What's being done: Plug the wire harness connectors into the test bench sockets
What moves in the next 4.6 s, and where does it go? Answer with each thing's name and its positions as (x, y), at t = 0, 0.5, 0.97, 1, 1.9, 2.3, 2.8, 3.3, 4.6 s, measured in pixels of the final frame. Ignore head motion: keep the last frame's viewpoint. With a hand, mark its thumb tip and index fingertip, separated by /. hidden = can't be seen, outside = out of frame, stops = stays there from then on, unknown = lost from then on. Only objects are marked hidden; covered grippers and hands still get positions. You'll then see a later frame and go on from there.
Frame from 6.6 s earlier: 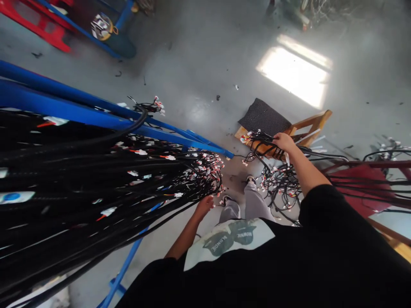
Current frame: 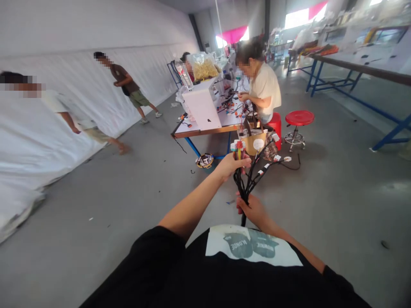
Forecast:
black branched wire harness with white and red connectors: (245, 190) (241, 138) (232, 119) (233, 118) (250, 97) (251, 98) (252, 97) (250, 96) (253, 97)
left hand: (252, 161)/(249, 159) (240, 119)/(238, 123) unknown
right hand: (237, 198)/(236, 196) (238, 145)/(237, 151) (234, 110)/(234, 114) (233, 109)/(234, 113) (250, 89)/(250, 91) (252, 94)/(254, 93) (254, 93)/(256, 93) (251, 90)/(251, 93) (253, 93)/(253, 94)

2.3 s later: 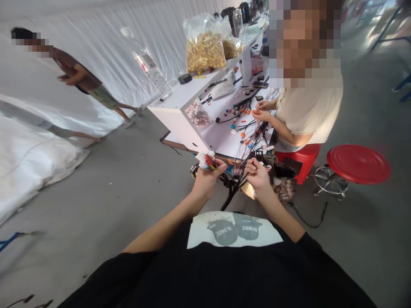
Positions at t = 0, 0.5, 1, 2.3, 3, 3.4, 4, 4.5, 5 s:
black branched wire harness with white and red connectors: (232, 188) (235, 188) (231, 187) (241, 187) (240, 188) (242, 188) (244, 191) stops
left hand: (226, 165)/(223, 165) (222, 171)/(218, 170) (217, 169)/(213, 168) (229, 171)/(226, 169) (230, 171)/(227, 169) (232, 171)/(228, 169) (235, 171)/(231, 170) stops
right hand: (252, 159)/(254, 161) (256, 160)/(259, 164) (246, 158)/(247, 160) (253, 161)/(253, 163) (253, 161)/(252, 162) (257, 158)/(254, 159) (261, 159)/(263, 162) (264, 160)/(266, 163) (268, 160)/(264, 158)

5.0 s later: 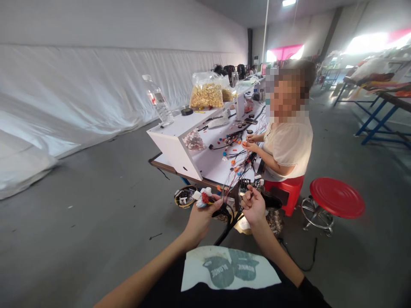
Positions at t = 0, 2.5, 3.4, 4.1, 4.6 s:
black branched wire harness with white and red connectors: (230, 222) (195, 211) (161, 213) (160, 214) (159, 216)
left hand: (223, 201)/(218, 200) (205, 231)/(203, 234) (170, 218)/(173, 224) (168, 220)/(171, 225) (166, 222)/(170, 228)
right hand: (253, 190)/(249, 188) (195, 198)/(195, 198) (179, 192)/(179, 191) (176, 191)/(180, 190) (176, 189)/(179, 188)

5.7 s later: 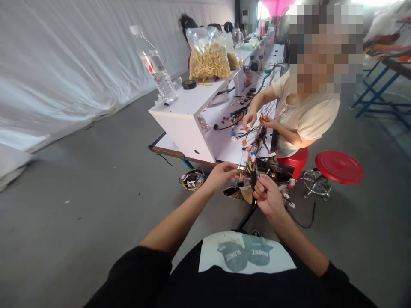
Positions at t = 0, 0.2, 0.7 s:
black branched wire harness with white and red connectors: (253, 192) (267, 188) (290, 180)
left hand: (238, 171)/(236, 168) (246, 143)/(242, 144) (252, 122)/(252, 124)
right hand: (260, 178)/(262, 179) (274, 177)/(274, 175) (295, 172)/(295, 171)

